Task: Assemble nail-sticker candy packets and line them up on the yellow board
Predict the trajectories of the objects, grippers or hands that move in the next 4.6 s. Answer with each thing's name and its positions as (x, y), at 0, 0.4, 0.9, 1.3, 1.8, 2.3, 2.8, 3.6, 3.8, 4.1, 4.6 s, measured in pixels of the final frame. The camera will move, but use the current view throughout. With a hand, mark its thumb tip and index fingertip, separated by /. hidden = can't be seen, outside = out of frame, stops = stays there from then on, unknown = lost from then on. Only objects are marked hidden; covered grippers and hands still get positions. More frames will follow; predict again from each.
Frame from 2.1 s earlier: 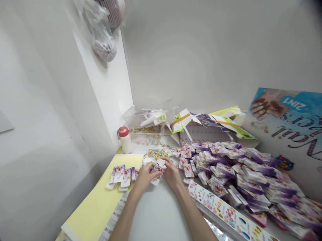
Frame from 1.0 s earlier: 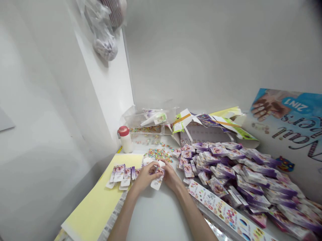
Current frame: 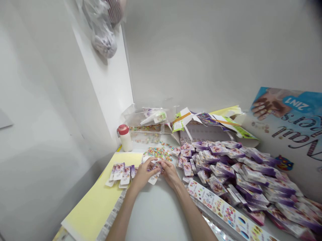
small purple-white candy box: (155, 172) (155, 172) (154, 173) (154, 172) (134, 161) (123, 166) (118, 171) stops
small purple-white candy box: hidden hidden hidden hidden (150, 167) (149, 167) (159, 170) (158, 169) (159, 168) (163, 173) (159, 173)
left hand: (159, 169)/(158, 160) (158, 170)/(158, 160) (159, 171)/(158, 160) (157, 166)/(156, 161) (140, 157)/(139, 156) (127, 159)/(129, 161) (154, 160)/(160, 162) (162, 164)/(162, 163) (163, 166)/(161, 164) (167, 172)/(165, 165) (163, 167)/(158, 157)
right hand: (161, 163)/(159, 163) (160, 164)/(160, 164) (158, 166)/(160, 165) (161, 161)/(157, 164) (158, 164)/(156, 161) (150, 171)/(149, 171) (162, 154)/(159, 157) (161, 154)/(161, 162) (165, 156)/(161, 158) (166, 166)/(164, 157) (162, 162)/(165, 162)

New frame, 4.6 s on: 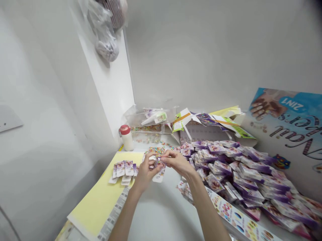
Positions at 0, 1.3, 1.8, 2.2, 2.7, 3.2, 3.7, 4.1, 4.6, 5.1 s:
small purple-white candy box: (158, 169) (106, 202) (112, 204) (108, 202) (106, 218) stops
small purple-white candy box: hidden hidden hidden hidden (168, 225) outside outside outside outside outside
stack of flat purple-white box blanks: hidden (146, 165) (148, 165) (157, 193) (162, 205) (158, 200) stops
left hand: (162, 165)/(158, 155) (111, 190)/(109, 187) (114, 192)/(113, 188) (115, 191)/(115, 185) (151, 215)/(160, 197) (170, 232)/(186, 231) (168, 230)/(181, 235) outside outside outside
right hand: (162, 159)/(164, 160) (150, 164)/(144, 164) (147, 168)/(144, 165) (160, 208)/(153, 188) (170, 235)/(165, 217) (187, 217)/(179, 209) (172, 229)/(168, 217) (180, 231)/outside (190, 236)/(183, 230) (181, 232)/(179, 225)

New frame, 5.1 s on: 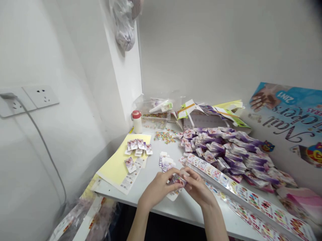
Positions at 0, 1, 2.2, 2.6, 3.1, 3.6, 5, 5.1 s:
small purple-white candy box: (176, 185) (134, 163) (136, 168) stops
small purple-white candy box: (170, 165) (170, 172) (177, 181) (183, 181) (184, 185) (184, 186) (148, 170) (148, 170)
small purple-white candy box: hidden hidden (171, 165) (171, 165) (171, 165) (171, 165) (181, 180) (183, 185)
left hand: (183, 185)/(183, 180) (138, 159)/(132, 157) (183, 178)/(186, 173) (187, 191)/(187, 179) (187, 185)/(184, 183) (187, 184)/(185, 178) (176, 171)/(184, 172) (184, 179)/(193, 183)
right hand: (184, 176)/(182, 174) (170, 179)/(169, 167) (182, 171)/(178, 172) (190, 173)/(184, 184) (191, 176)/(185, 173) (189, 175)/(184, 181) (190, 167)/(186, 167) (190, 167)/(187, 168)

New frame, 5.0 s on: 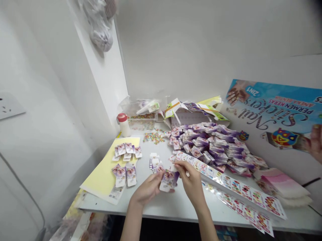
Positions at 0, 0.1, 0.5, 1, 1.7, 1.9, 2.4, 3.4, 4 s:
small purple-white candy box: (169, 180) (170, 185) (168, 181) (173, 184) (169, 186) (166, 184) (128, 171) (130, 178) (130, 178)
small purple-white candy box: (157, 167) (157, 167) (157, 167) (157, 167) (157, 167) (157, 167) (160, 172) (170, 182) (171, 188)
left hand: (164, 172)/(172, 171) (172, 179)/(181, 181) (169, 170)/(176, 178) (180, 186)/(179, 186) (174, 181)/(172, 172) (169, 174)/(168, 172) (132, 168)/(130, 162) (175, 178)/(176, 183) (178, 187)/(175, 178)
right hand: (177, 165)/(174, 166) (177, 166)/(175, 167) (172, 170)/(169, 170) (179, 176)/(176, 165) (173, 175)/(174, 177) (175, 170)/(167, 174) (161, 178)/(159, 174) (176, 168)/(175, 177) (177, 174)/(175, 172)

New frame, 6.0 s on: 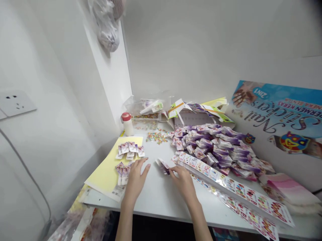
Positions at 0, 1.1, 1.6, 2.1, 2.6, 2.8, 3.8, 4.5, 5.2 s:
small purple-white candy box: (165, 167) (176, 183) (175, 187) (171, 184) (127, 164) (122, 167) stops
small purple-white candy box: hidden (162, 167) (162, 167) (162, 167) (165, 172) (166, 172) (168, 179) (168, 181) (172, 187)
left hand: (148, 165)/(149, 158) (179, 179)/(179, 179) (180, 185)/(180, 179) (176, 181)/(174, 174) (132, 161)/(126, 161) (126, 163)/(120, 162) (166, 169)/(175, 173) (175, 180)/(175, 173) (180, 187)/(179, 181)
right hand: (170, 170)/(167, 172) (184, 167)/(181, 176) (182, 174)/(177, 174) (177, 173)/(176, 180) (167, 181)/(164, 167) (168, 179)/(165, 172) (173, 168)/(172, 161) (175, 167)/(172, 174) (180, 175)/(177, 174)

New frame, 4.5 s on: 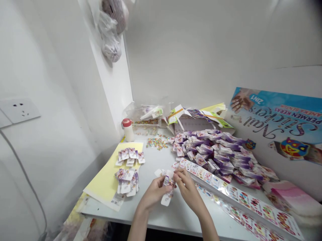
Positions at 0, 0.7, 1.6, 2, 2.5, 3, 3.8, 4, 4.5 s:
small purple-white candy box: (168, 189) (172, 196) (153, 177) (151, 178) (148, 179) stops
small purple-white candy box: (160, 174) (160, 174) (167, 178) (167, 178) (169, 177) (173, 190) (175, 190) (173, 192) (173, 193)
left hand: (175, 188)/(175, 181) (180, 195)/(180, 189) (157, 179)/(156, 173) (154, 180)/(161, 168) (169, 175)/(170, 179) (174, 182)/(172, 180) (181, 193)/(178, 179) (181, 193)/(181, 190) (178, 191)/(175, 179)
right hand: (175, 174)/(172, 182) (181, 183)/(177, 181) (167, 183)/(167, 173) (170, 185)/(168, 175) (176, 174)/(176, 164) (174, 178)/(171, 181) (179, 181)/(177, 175) (178, 186)/(178, 180) (177, 182)/(178, 183)

